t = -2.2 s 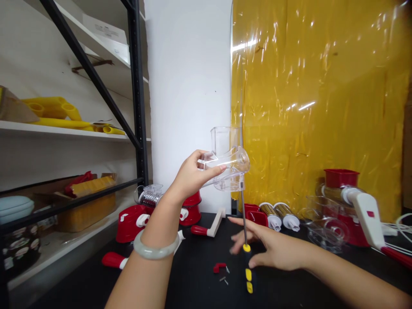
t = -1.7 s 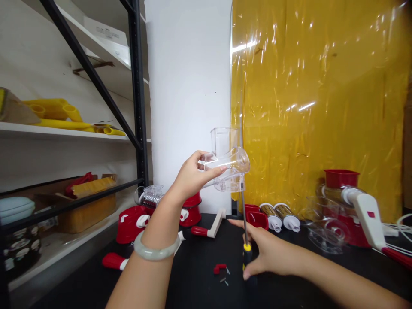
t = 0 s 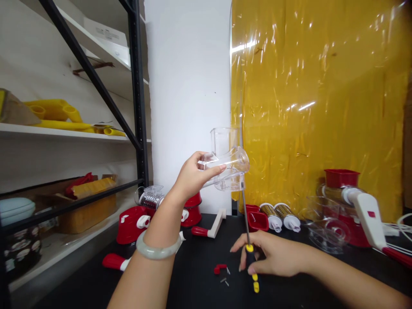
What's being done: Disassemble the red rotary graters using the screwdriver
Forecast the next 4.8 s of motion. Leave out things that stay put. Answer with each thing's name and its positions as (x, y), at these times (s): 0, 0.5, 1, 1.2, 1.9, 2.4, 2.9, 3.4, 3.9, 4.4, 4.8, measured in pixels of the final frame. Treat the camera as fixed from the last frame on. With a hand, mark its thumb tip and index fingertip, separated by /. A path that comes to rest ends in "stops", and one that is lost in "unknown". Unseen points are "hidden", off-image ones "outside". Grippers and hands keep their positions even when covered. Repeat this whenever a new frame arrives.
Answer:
clear plastic grater housing: (227, 160) (222, 159) (243, 171) (244, 170) (245, 170) (245, 170) (245, 179) (219, 152) (223, 152) (226, 156) (226, 156)
black and yellow screwdriver: (248, 239) (264, 202) (279, 195) (280, 193) (281, 195) (287, 190) (283, 189) (250, 213) (251, 220) (250, 224) (249, 227)
left hand: (226, 165)/(214, 158) (221, 163)/(208, 160) (242, 175)/(227, 173) (244, 176)/(227, 172) (242, 182)/(229, 172) (242, 183)/(229, 173) (242, 184)/(232, 180) (213, 153)/(209, 158) (217, 157)/(209, 154) (222, 162)/(212, 154) (223, 162)/(212, 154)
right hand: (250, 279)/(234, 255) (255, 211)/(255, 214) (256, 204)/(262, 190) (258, 204)/(259, 187) (258, 205)/(256, 187) (259, 203)/(259, 188) (258, 203)/(266, 205) (250, 221)/(246, 236) (250, 226)/(247, 245) (248, 229)/(245, 247) (248, 231)/(244, 249)

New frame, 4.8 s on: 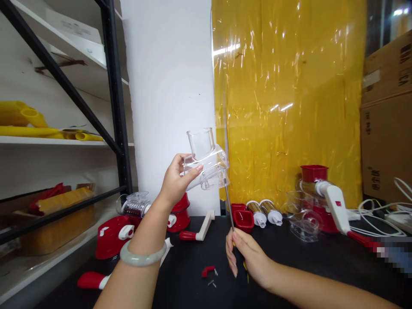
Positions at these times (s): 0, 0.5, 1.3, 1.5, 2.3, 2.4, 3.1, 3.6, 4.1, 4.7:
black and yellow screwdriver: (233, 228) (232, 228) (231, 232) (231, 233) (232, 234) (232, 235) (233, 236) stops
right hand: (232, 232)/(229, 250) (227, 232)/(226, 247) (232, 267)/(217, 229) (236, 278)/(220, 222) (238, 279)/(217, 222) (236, 271)/(217, 227) (240, 288)/(217, 233) (239, 279)/(218, 238) (235, 275)/(217, 231) (236, 278)/(216, 224)

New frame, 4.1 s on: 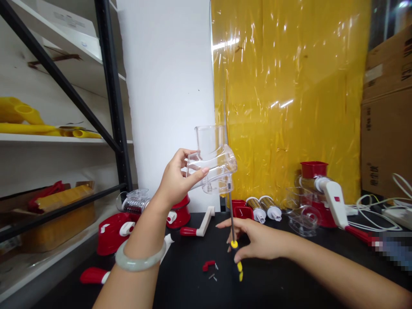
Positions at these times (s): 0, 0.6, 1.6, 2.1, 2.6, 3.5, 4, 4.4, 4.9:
right hand: (235, 269)/(217, 227) (237, 271)/(216, 220) (234, 269)/(218, 222) (239, 279)/(218, 224) (238, 274)/(217, 222) (235, 270)/(216, 226) (234, 260)/(216, 230) (236, 270)/(218, 223) (236, 268)/(217, 221)

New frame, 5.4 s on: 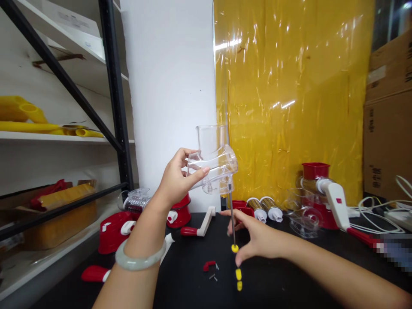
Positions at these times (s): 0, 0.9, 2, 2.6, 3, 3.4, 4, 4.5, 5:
clear plastic grater housing: (215, 159) (215, 159) (200, 151) (211, 201) (198, 202) (186, 201) (190, 202) (189, 202) (192, 200)
black and yellow screwdriver: (234, 239) (232, 241) (258, 191) (271, 197) (255, 230) (252, 239) (249, 240) (250, 238) (253, 224)
left hand: (209, 168)/(198, 158) (210, 168)/(199, 157) (194, 160)/(183, 152) (210, 210)/(202, 199) (191, 203)/(189, 204) (179, 205)/(179, 208) (186, 208)/(181, 208) (185, 210)/(180, 209) (194, 210)/(187, 203)
right hand: (237, 269)/(220, 214) (238, 271)/(218, 220) (254, 220)/(249, 212) (260, 215)/(260, 217) (256, 253)/(262, 259) (256, 257)/(259, 258) (255, 256)/(259, 258) (257, 254)/(256, 253) (260, 236)/(258, 230)

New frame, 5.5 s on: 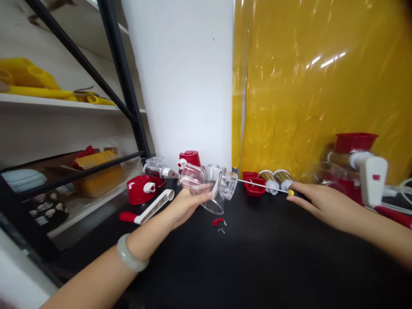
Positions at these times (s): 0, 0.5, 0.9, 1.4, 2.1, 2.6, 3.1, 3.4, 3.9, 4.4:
clear plastic grater housing: (209, 185) (222, 192) (220, 192) (220, 193) stops
black and yellow screwdriver: (281, 191) (287, 203) (285, 201) (288, 196) (291, 199) (292, 200) (292, 201) (293, 199) (295, 200) (296, 201)
left hand: (209, 189)/(209, 183) (213, 197)/(208, 181) (213, 197)/(207, 186) (214, 197)/(209, 186) (214, 200)/(208, 187) (215, 201)/(207, 187) (214, 202)/(208, 185) (215, 204)/(208, 186) stops
right hand: (289, 198)/(290, 196) (296, 211)/(302, 206) (292, 210)/(304, 204) (311, 185)/(312, 186) (331, 186)/(316, 193) (331, 186)/(317, 192) (325, 190)/(316, 192) (319, 195)/(319, 190) (321, 192)/(321, 191) (321, 192)/(322, 195)

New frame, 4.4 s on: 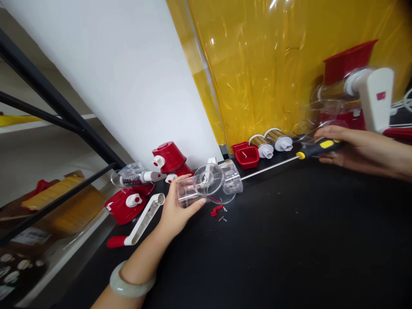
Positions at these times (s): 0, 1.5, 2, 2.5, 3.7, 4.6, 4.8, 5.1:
clear plastic grater housing: (210, 183) (205, 182) (206, 184) (200, 180) (158, 143) (178, 139) (177, 136) (173, 138)
black and yellow screwdriver: (294, 158) (290, 161) (290, 159) (295, 155) (252, 170) (237, 195) stops
left hand: (204, 199)/(191, 179) (198, 200)/(180, 178) (200, 201)/(181, 178) (192, 195)/(172, 168) (137, 106)/(145, 113) (141, 105)/(159, 119) (139, 106)/(157, 120) (145, 106)/(163, 121)
right hand: (319, 138)/(322, 141) (321, 130)/(310, 144) (320, 135)/(310, 139) (322, 126)/(321, 140) (274, 149)/(277, 155) (218, 150)/(204, 126) (188, 151)/(156, 122) (201, 157)/(174, 127)

